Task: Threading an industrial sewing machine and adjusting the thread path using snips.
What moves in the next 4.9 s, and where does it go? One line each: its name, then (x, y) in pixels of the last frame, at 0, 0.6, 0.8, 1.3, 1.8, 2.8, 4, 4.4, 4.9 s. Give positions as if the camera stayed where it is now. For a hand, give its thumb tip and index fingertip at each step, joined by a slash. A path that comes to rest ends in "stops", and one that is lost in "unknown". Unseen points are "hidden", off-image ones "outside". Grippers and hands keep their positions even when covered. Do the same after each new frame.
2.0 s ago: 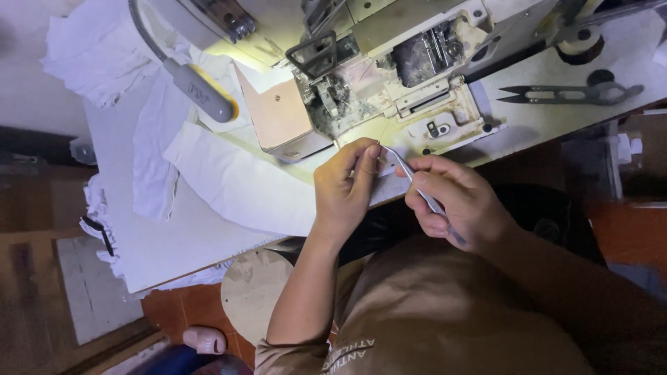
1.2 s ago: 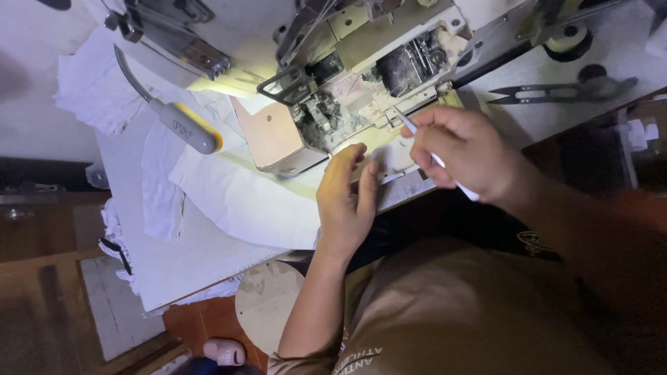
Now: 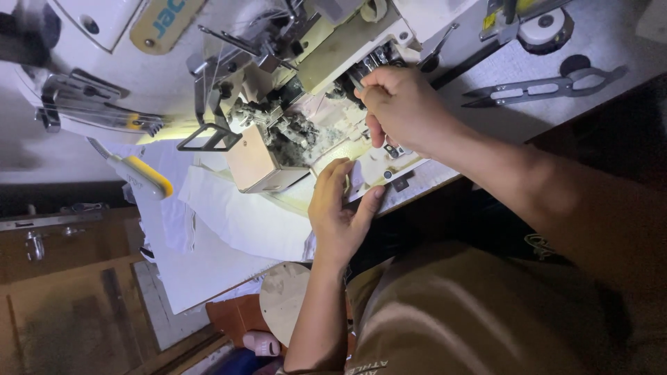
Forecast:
curved metal tweezers: (365, 96) (364, 98) (365, 101) (374, 117) (350, 91) (342, 91) (345, 133) (344, 112) (335, 106)
thin white thread: hidden hidden hidden hidden hidden (313, 113) (324, 138) (322, 111) (318, 107)
left hand: (379, 186)/(353, 167) (380, 186)/(354, 166) (381, 187)/(355, 167) (377, 191)/(353, 171) (364, 198)/(342, 176) (355, 201)/(341, 175) (312, 144)/(324, 145) (314, 139)/(323, 121) (316, 142)/(324, 121)
right hand: (367, 92)/(355, 93) (364, 94)/(353, 95) (365, 96)/(352, 96) (358, 98)/(351, 96) (372, 99)/(376, 104) (379, 95)/(372, 100) (395, 127)/(379, 141) (382, 117)/(386, 128) (367, 117)/(373, 121)

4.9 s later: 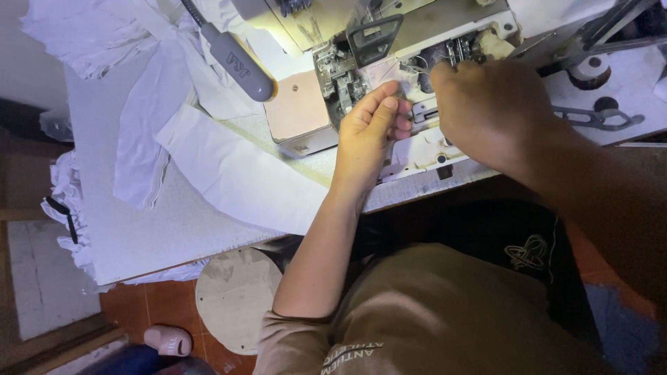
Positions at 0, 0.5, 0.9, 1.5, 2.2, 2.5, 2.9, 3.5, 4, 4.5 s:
curved metal tweezers: (423, 70) (419, 71) (425, 75) (418, 69) (401, 105) (413, 118) (484, 113) (431, 73) (419, 100) (372, 133)
thin white thread: (404, 66) (403, 66) (407, 64) (400, 67) (382, 92) (395, 96) (333, 126) (344, 142) (323, 135) (317, 149)
left hand: (392, 101)/(398, 84) (398, 104)/(402, 86) (429, 174)/(427, 150) (420, 179)/(416, 165) (372, 117)/(364, 98) (375, 112)/(380, 115) (304, 155)/(314, 156) (319, 168)/(328, 177) (290, 166)/(297, 178) (287, 178)/(297, 188)
right hand: (458, 89)/(457, 95) (454, 90)/(453, 93) (464, 96)/(460, 98) (451, 86)/(455, 91) (437, 123)/(442, 135) (441, 129)/(453, 154) (503, 122)/(495, 126) (452, 96)/(451, 95) (438, 115)/(440, 122) (394, 143)/(404, 158)

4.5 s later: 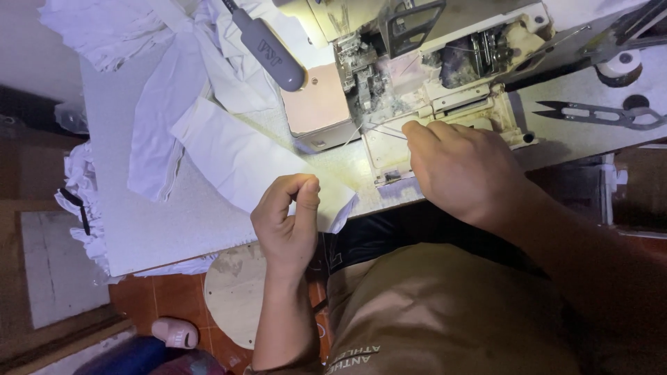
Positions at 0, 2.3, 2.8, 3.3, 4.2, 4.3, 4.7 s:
curved metal tweezers: (396, 133) (617, 95) (617, 95) (617, 95) (468, 159) (462, 162) (458, 168)
thin white thread: (340, 149) (394, 141) (399, 136) (426, 118) (426, 126) (421, 122) (414, 121)
left hand: (309, 178)/(319, 188) (378, 159)/(383, 163) (391, 151)/(394, 156) (417, 127)/(417, 130) (413, 125)/(414, 122) stops

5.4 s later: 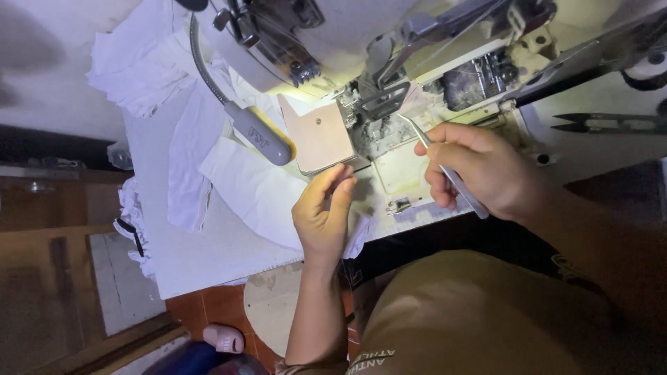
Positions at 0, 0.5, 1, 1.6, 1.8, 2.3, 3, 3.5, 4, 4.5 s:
curved metal tweezers: (444, 167) (414, 153) (403, 148) (449, 163) (454, 182) (458, 193) (446, 190) (435, 145) (424, 137) (425, 136)
thin white thread: (398, 114) (385, 146) (380, 141) (396, 119) (387, 144) (396, 146) (392, 142) (408, 87) (401, 82) (402, 81)
left hand: (352, 183)/(341, 165) (316, 211)/(313, 197) (300, 225)/(295, 212) (338, 206)/(337, 197) (371, 164)/(367, 155) (384, 155)/(387, 155) (387, 154)/(383, 146) (372, 145)/(359, 134) stops
right hand: (429, 153)/(423, 168) (427, 156)/(440, 170) (416, 153)/(427, 165) (441, 151)/(425, 158) (445, 172)/(430, 180) (444, 179)/(425, 190) (434, 174)/(421, 185) (425, 123)/(417, 134) (417, 116)/(402, 122) (416, 115)/(400, 120)

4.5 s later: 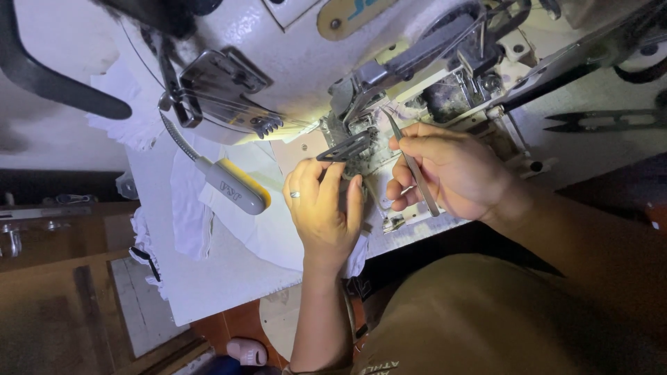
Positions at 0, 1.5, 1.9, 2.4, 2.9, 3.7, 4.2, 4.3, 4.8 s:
curved metal tweezers: (412, 162) (406, 166) (408, 167) (411, 176) (404, 175) (402, 198) (380, 160) stops
thin white thread: (382, 108) (376, 114) (376, 116) (371, 121) (366, 126) (347, 150) (342, 155) (342, 155) (348, 153)
left hand: (355, 174)/(343, 164) (358, 175)/(344, 164) (358, 178)/(343, 165) (342, 160)/(335, 155) (343, 160)/(336, 155) (345, 164)/(338, 151) (329, 163)/(338, 163) (328, 164)/(338, 166) (337, 170)/(329, 153)
right hand: (400, 142)/(385, 146) (393, 147)/(385, 154) (395, 148)/(387, 154) (400, 157)/(389, 163) (389, 156)/(381, 162) (387, 184)/(380, 192) (405, 164)/(393, 159) (410, 156)/(398, 154) (405, 167)/(404, 167)

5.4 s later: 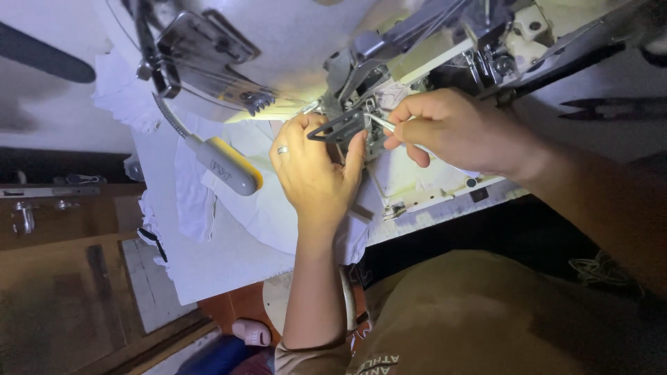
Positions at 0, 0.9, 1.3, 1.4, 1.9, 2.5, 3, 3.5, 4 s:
curved metal tweezers: (390, 126) (388, 117) (389, 121) (389, 121) (390, 117) (376, 80) hidden hidden hidden
thin white thread: (368, 116) (362, 110) (363, 112) (364, 112) (365, 108) (365, 101) hidden hidden hidden
pinkish metal machine cover: (349, 206) (358, 206) (358, 207) (358, 207) (359, 206) (359, 208) (358, 209) (314, 148) (314, 148)
left hand: (362, 133)/(329, 129) (363, 124)/(336, 137) (363, 124)/(336, 135) (364, 124)/(336, 134) (365, 123)/(338, 137) (365, 124)/(338, 159) (363, 130)/(329, 126) (262, 103)/(259, 92) (262, 108)/(261, 108)
right hand: (395, 131)/(408, 153) (409, 129)/(392, 143) (413, 134)/(397, 148) (414, 134)/(397, 148) (412, 130)/(399, 142) (446, 73)/(410, 61) (415, 78)/(416, 94) (497, 20)/(495, 36) (474, 30)/(493, 63)

